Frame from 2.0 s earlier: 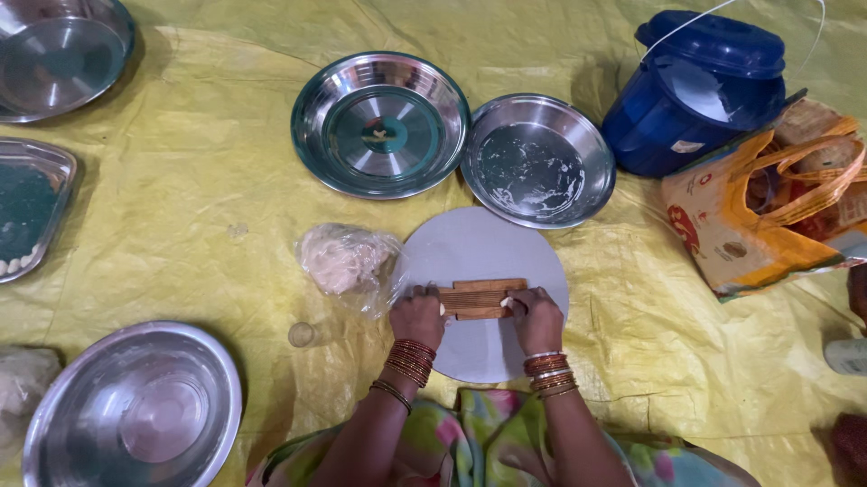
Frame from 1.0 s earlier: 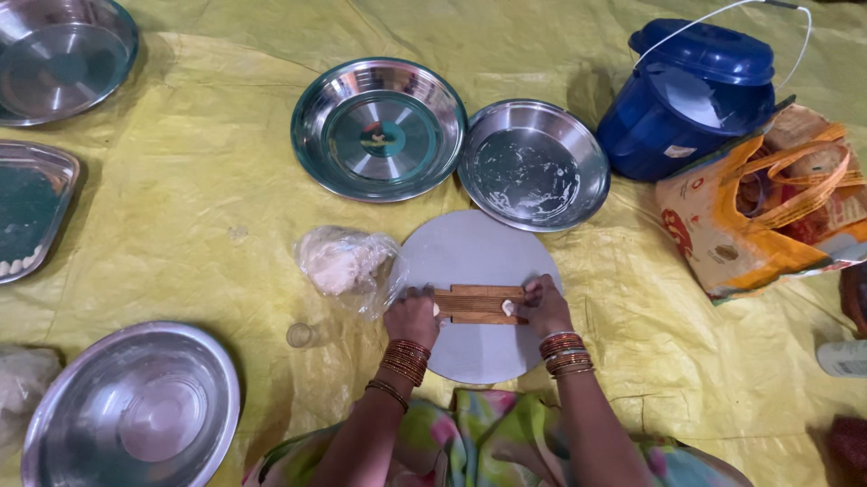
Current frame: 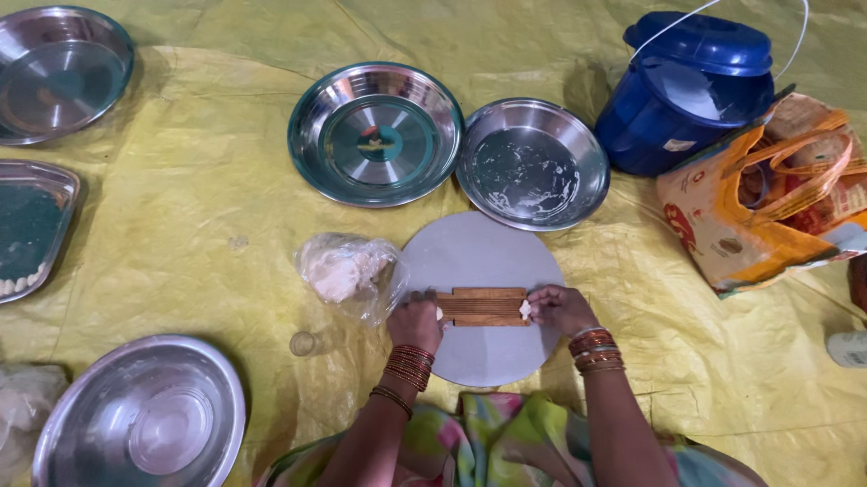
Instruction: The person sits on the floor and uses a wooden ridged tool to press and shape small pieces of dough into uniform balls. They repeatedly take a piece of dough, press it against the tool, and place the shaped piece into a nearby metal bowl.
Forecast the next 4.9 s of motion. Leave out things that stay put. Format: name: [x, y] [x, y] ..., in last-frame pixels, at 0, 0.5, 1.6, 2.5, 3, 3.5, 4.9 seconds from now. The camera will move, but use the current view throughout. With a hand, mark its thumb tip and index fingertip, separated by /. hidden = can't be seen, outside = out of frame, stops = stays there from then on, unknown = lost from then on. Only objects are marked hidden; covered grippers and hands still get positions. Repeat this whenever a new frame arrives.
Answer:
small dough piece: [524, 310] [533, 308] [493, 307] [519, 306] [525, 299] [475, 301] [514, 299]
right hand: [536, 308]/[531, 301] [545, 301]/[539, 292] [490, 309]/[517, 292] [515, 306]/[526, 298] [522, 306]/[526, 295] [475, 302]/[492, 294] [525, 285]/[522, 286]

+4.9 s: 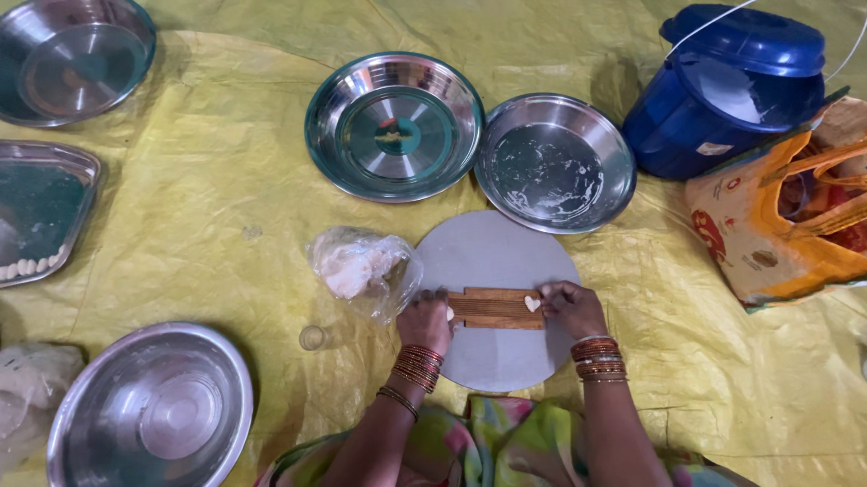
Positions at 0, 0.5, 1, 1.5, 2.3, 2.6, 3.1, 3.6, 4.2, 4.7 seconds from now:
ridged wooden paddle: [496, 308] [498, 308] [495, 297] [495, 297] [494, 296] [488, 299] [493, 294] [496, 284] stops
small dough piece: [531, 303] [547, 306] [542, 289] [535, 280] [540, 275] hidden hidden hidden hidden [473, 292]
left hand: [457, 326]/[442, 298] [456, 327]/[443, 299] [462, 332]/[441, 303] [459, 332]/[443, 306] [457, 335]/[438, 304] [441, 328]/[438, 295] [437, 324]/[435, 304] [454, 334]/[441, 307] [454, 333]/[444, 303] [450, 327]/[446, 296]
right hand: [543, 290]/[540, 291] [547, 299]/[545, 292] [544, 290]/[547, 285] [535, 279]/[535, 273] [540, 274]/[544, 270] [521, 285]/[517, 278] [487, 321]/[495, 289] [473, 312]/[486, 279] [479, 309]/[499, 277] [457, 333]/[463, 300]

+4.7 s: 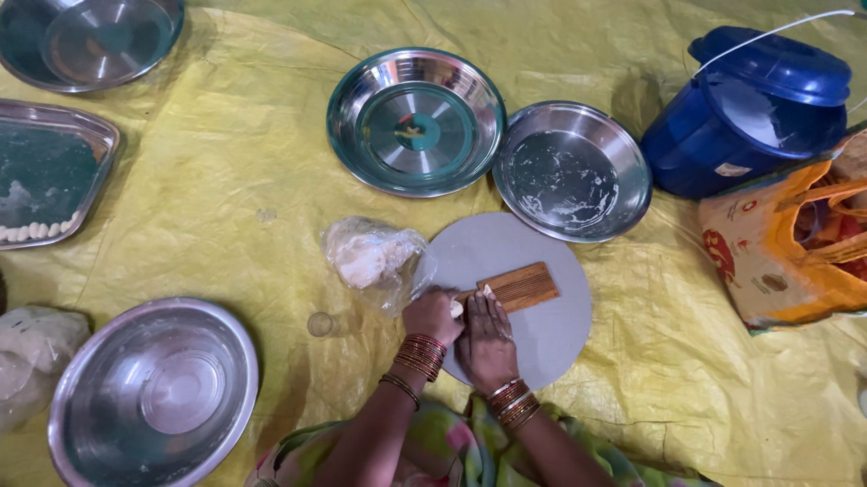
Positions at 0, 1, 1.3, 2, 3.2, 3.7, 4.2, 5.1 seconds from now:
small dough piece: [486, 291] [460, 302] [477, 299] hidden hidden hidden hidden [470, 311]
right hand: [468, 331]/[476, 299] [473, 320]/[470, 294] [491, 302]/[486, 291] [485, 293]/[486, 284] [473, 308]/[472, 298] [470, 316]/[462, 296] [474, 318]/[466, 299] [484, 331]/[474, 316]

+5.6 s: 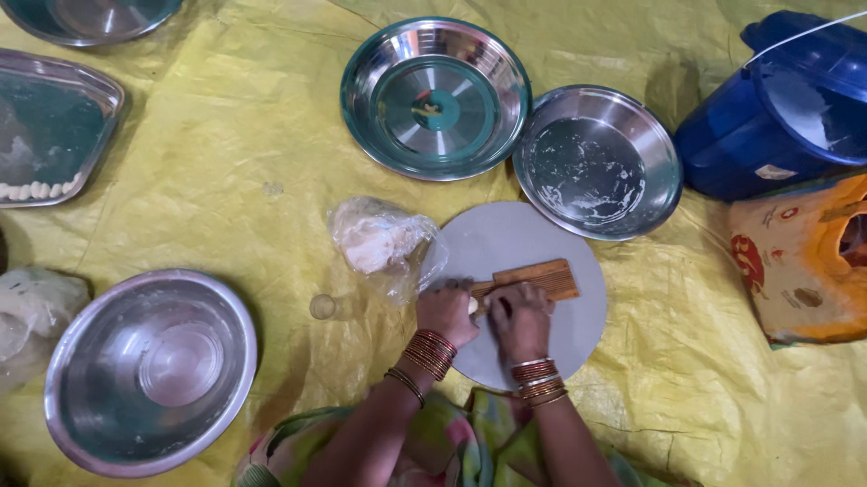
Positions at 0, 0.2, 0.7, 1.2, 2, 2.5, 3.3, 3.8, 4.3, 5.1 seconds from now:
ridged wooden paddle: [528, 280] [530, 281] [529, 290] [523, 290] [531, 293] [530, 295] [529, 292] [524, 293] [523, 297] [523, 304]
small dough piece: [495, 301] [500, 299] [486, 301] hidden hidden hidden hidden [518, 312] stops
right hand: [492, 302]/[498, 293] [509, 300]/[512, 294] [516, 292]/[515, 287] [535, 295]/[537, 290] [489, 301]/[484, 294] [493, 312]/[493, 302] [502, 308]/[503, 301] [531, 309]/[536, 297] [536, 306]/[536, 296] [516, 314]/[517, 308]

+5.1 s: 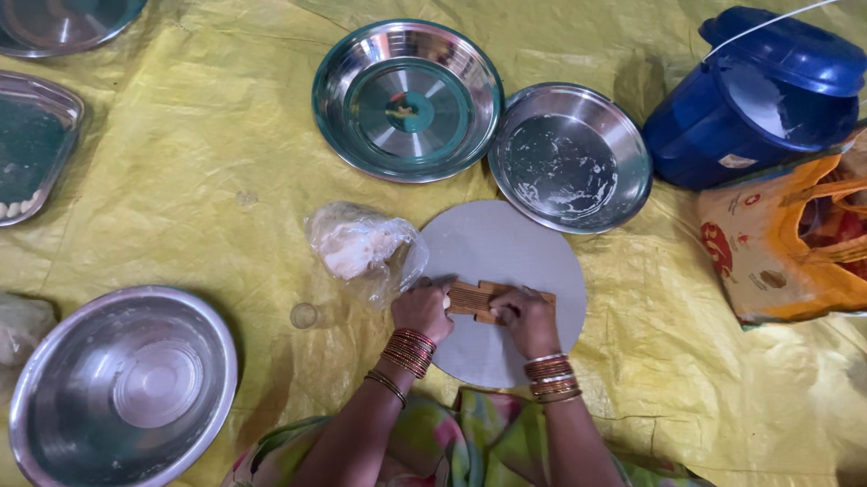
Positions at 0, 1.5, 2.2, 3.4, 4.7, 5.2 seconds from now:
small dough piece: [496, 311] [522, 300] [549, 289] [548, 296] [553, 279] [550, 281]
right hand: [498, 310]/[498, 304] [522, 300]/[549, 284] [550, 287]/[553, 283] [554, 299]/[553, 287] [566, 273]/[561, 265] [551, 278]/[557, 271]

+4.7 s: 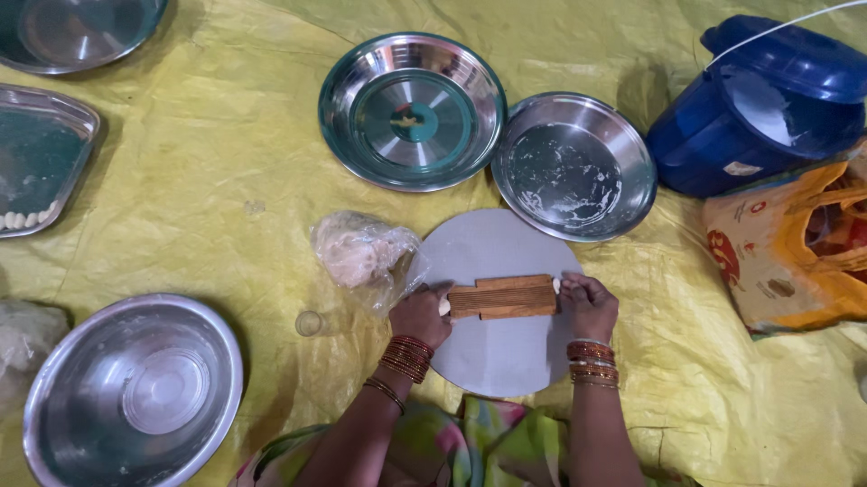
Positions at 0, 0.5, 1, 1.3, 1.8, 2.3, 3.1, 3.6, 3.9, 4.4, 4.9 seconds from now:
small dough piece: [557, 285] [554, 287] [532, 288] [518, 289] [535, 286] [535, 287] [596, 272] [642, 279] hidden hidden hidden
palm-sized dough lump: [444, 306] [444, 305] [444, 304] [444, 304] [442, 303] [444, 303] [445, 301] [441, 300] [443, 301] [460, 315] [469, 334]
left hand: [452, 322]/[452, 283] [453, 321]/[451, 281] [451, 320]/[450, 282] [449, 321]/[448, 281] [450, 319]/[449, 280] [451, 319]/[451, 280] [451, 314]/[451, 277] [452, 315]/[451, 276] [452, 315]/[452, 275] [457, 272]/[467, 258] [477, 291]/[506, 274]
right hand: [570, 279]/[565, 272] [555, 285]/[561, 278] [498, 292]/[499, 285] [521, 288]/[528, 284] [540, 287]/[548, 283] [535, 289]/[541, 281] [617, 270]/[598, 259] [654, 276]/[646, 260] [680, 291]/[702, 254] [482, 326]/[477, 280] [491, 323]/[482, 302]

